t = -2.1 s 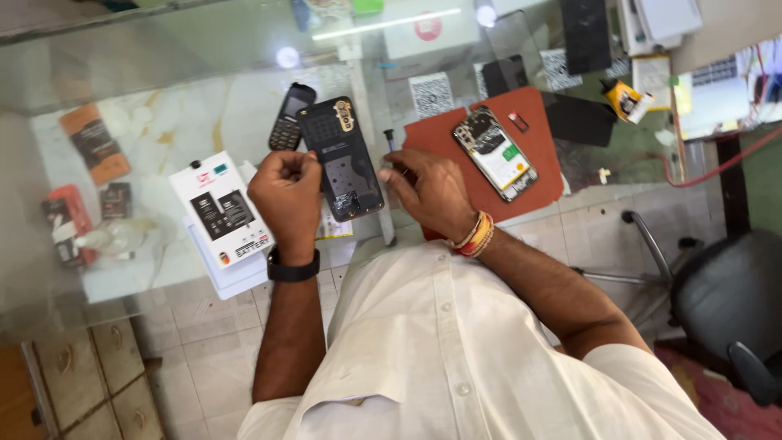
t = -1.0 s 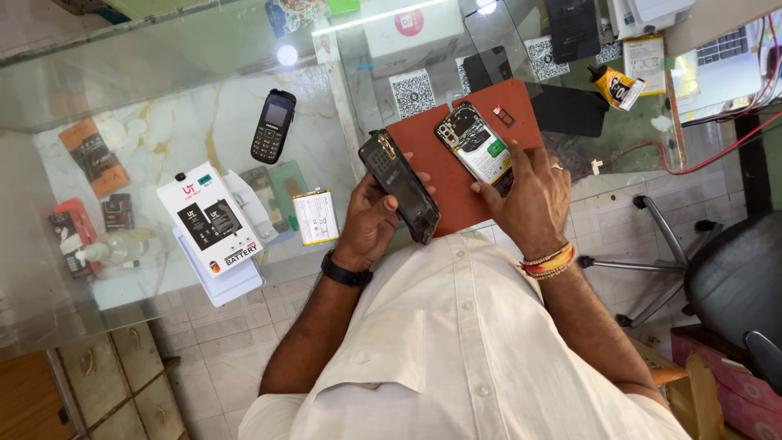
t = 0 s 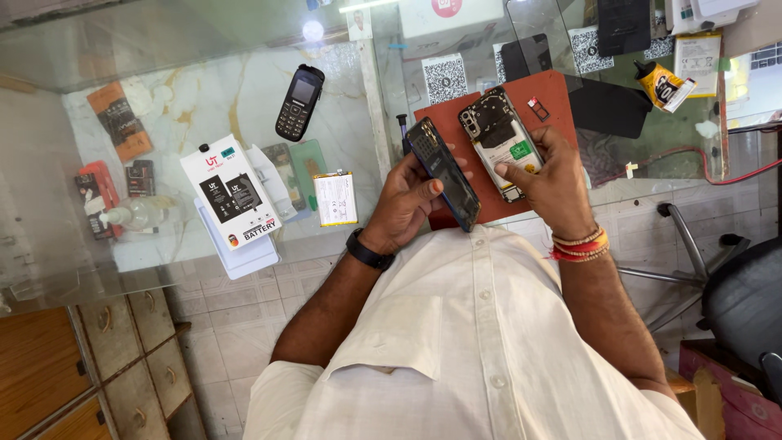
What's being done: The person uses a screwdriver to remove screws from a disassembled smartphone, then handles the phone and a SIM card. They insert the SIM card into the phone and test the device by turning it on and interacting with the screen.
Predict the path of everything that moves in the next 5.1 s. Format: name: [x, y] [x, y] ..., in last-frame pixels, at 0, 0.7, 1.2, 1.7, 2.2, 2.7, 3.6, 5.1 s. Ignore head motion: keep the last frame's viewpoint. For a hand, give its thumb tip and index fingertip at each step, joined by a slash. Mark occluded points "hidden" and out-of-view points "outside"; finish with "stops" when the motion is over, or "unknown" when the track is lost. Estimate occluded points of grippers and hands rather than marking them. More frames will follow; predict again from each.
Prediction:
dark blue phone back cover: [442, 174] [451, 167] [450, 160] [454, 161] [448, 145] [451, 157] [453, 148] [506, 160]
smartphone: [502, 143] [476, 149] [458, 152] [462, 155] [450, 146] [452, 157] [454, 148] [505, 160]
left hand: [441, 182]/[448, 148] [450, 173]/[451, 149] [455, 166]/[448, 140] [460, 165]/[449, 140] [462, 162]/[448, 139] [459, 162]/[442, 136] [455, 149]/[448, 124] [461, 155]/[483, 137]
right hand: [499, 166]/[519, 148] [480, 171]/[503, 151] [476, 170]/[473, 143] [483, 165]/[470, 144] [474, 173]/[459, 140] [448, 202]/[456, 142] [467, 190]/[474, 148] [529, 180]/[536, 163]

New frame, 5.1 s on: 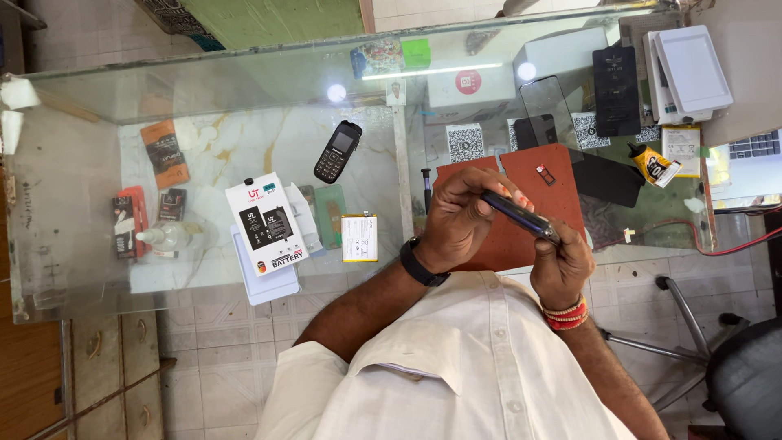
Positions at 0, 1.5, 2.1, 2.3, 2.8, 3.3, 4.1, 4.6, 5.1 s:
dark blue phone back cover: [518, 216] [520, 222] [514, 204] [511, 210] [500, 193] [516, 210] [522, 215] [517, 203] [519, 212]
smartphone: [519, 215] [520, 222] [514, 204] [511, 210] [500, 193] [517, 210] [523, 215] [519, 202] [522, 210]
left hand: [482, 208]/[501, 195] [508, 217]/[514, 208] [505, 202]/[510, 189] [515, 217]/[517, 199] [459, 156]/[472, 154] [501, 193]/[508, 172] [514, 218]/[522, 197] [510, 208]/[513, 187] [492, 195]/[499, 155]
right hand: [537, 236]/[542, 223] [517, 220]/[527, 214] [526, 215]/[527, 205] [520, 212]/[524, 206] [508, 214]/[521, 196] [519, 223]/[533, 204] [526, 221]/[534, 209] [525, 238]/[537, 204] [542, 259]/[545, 223]

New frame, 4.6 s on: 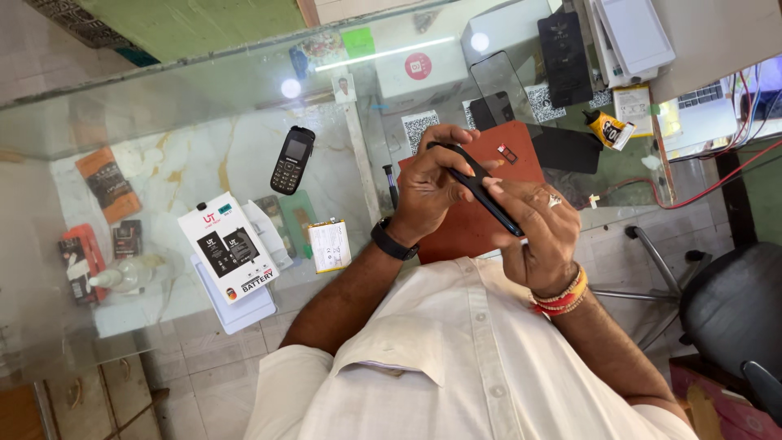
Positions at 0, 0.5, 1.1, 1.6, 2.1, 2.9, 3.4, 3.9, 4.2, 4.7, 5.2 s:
dark blue phone back cover: [479, 191] [482, 200] [488, 222] [491, 226] [492, 208] [492, 182] [462, 169] [486, 178] [487, 183] [499, 192] [503, 191]
smartphone: [480, 189] [484, 197] [490, 219] [493, 224] [496, 204] [492, 183] [462, 170] [486, 179] [487, 184] [499, 193] [503, 191]
left hand: [473, 195]/[473, 173] [453, 185]/[454, 142] [461, 206]/[466, 186] [446, 198]/[462, 174] [443, 159]/[459, 147] [474, 171]/[478, 159] [474, 166]/[481, 160] [477, 178]/[482, 166] [482, 185]/[487, 172] [488, 187]/[490, 176] [502, 191]/[505, 185]
right hand: [490, 227]/[498, 190] [510, 247]/[508, 207] [479, 230]/[497, 215] [483, 239]/[503, 226] [481, 229]/[497, 214] [504, 198]/[510, 186] [476, 177]/[480, 164] [497, 187]/[500, 177] [494, 189]/[496, 178] [501, 199]/[508, 178] [504, 194]/[508, 183]

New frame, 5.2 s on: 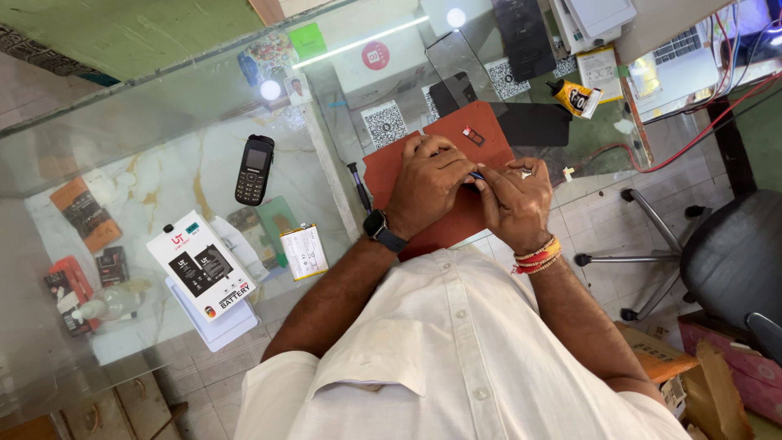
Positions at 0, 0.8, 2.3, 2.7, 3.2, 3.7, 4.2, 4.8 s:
dark blue phone back cover: [474, 175] [474, 181] [430, 174] [422, 176] [420, 186] [431, 185] [440, 190] [468, 198]
smartphone: [474, 175] [474, 181] [430, 175] [422, 177] [420, 186] [431, 185] [441, 191] [469, 199]
left hand: [473, 174]/[475, 168] [486, 186]/[488, 182] [426, 177]/[428, 160] [422, 175]/[423, 167] [420, 192]/[419, 178] [427, 189]/[425, 174] [448, 201]/[441, 182] [461, 202]/[448, 196]
right hand: [476, 178]/[478, 166] [494, 193]/[496, 184] [436, 177]/[436, 164] [426, 179]/[423, 164] [432, 190]/[428, 175] [438, 188]/[434, 176] [449, 192]/[448, 173] [477, 208]/[477, 189]

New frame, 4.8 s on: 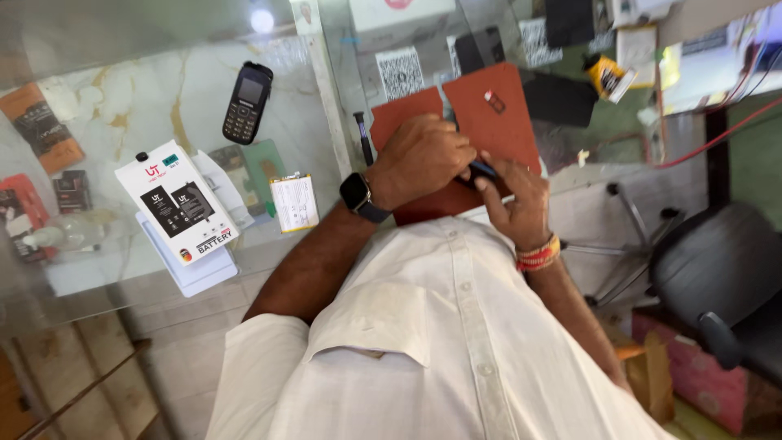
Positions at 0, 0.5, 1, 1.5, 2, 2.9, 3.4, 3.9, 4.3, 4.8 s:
dark blue phone back cover: [477, 167] [471, 167] [459, 153] [462, 157] [438, 154] [432, 150] [428, 144] hidden hidden hidden
smartphone: [477, 169] [471, 168] [459, 156] [462, 160] [437, 156] [431, 152] [427, 146] [452, 126] [440, 129] [415, 119]
left hand: [469, 170]/[456, 163] [468, 164]/[466, 158] [459, 161]/[463, 135] [455, 159]/[456, 134] [429, 153]/[423, 103] [425, 148]/[423, 138] [425, 147]/[425, 135] [434, 104]/[437, 82] [379, 83]/[455, 76] [345, 77]/[426, 67]
right hand: [483, 179]/[488, 159] [478, 175]/[480, 155] [469, 166]/[469, 151] [467, 169]/[469, 148] [453, 172]/[460, 151] [452, 170]/[452, 152] [453, 166]/[449, 151] [474, 140]/[491, 111] [452, 150]/[471, 114] [445, 179]/[462, 129]

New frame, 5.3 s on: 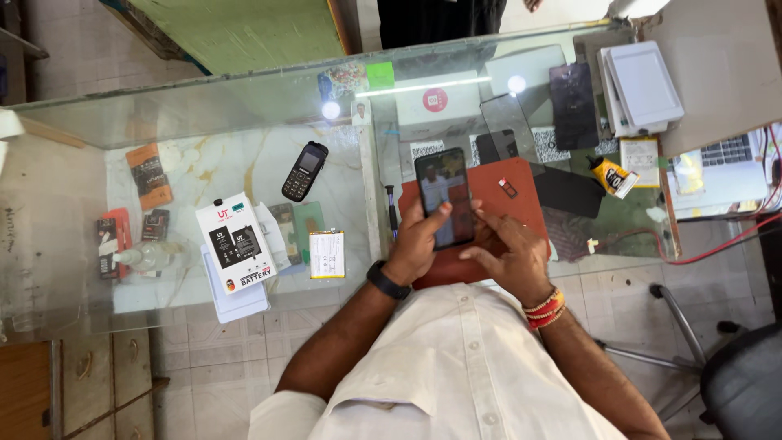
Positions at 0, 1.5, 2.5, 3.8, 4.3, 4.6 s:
smartphone: [445, 198] [424, 226] [441, 211] [447, 200] [444, 202] [446, 207]
left hand: [447, 205]/[460, 191] [426, 226]/[433, 214] [444, 215]/[447, 204] [441, 229]/[439, 212] stops
right hand: [465, 249]/[485, 209] [503, 188]/[509, 183] [498, 198]/[501, 190] [483, 223]/[481, 201] [490, 232]/[488, 217] [464, 258]/[459, 232]

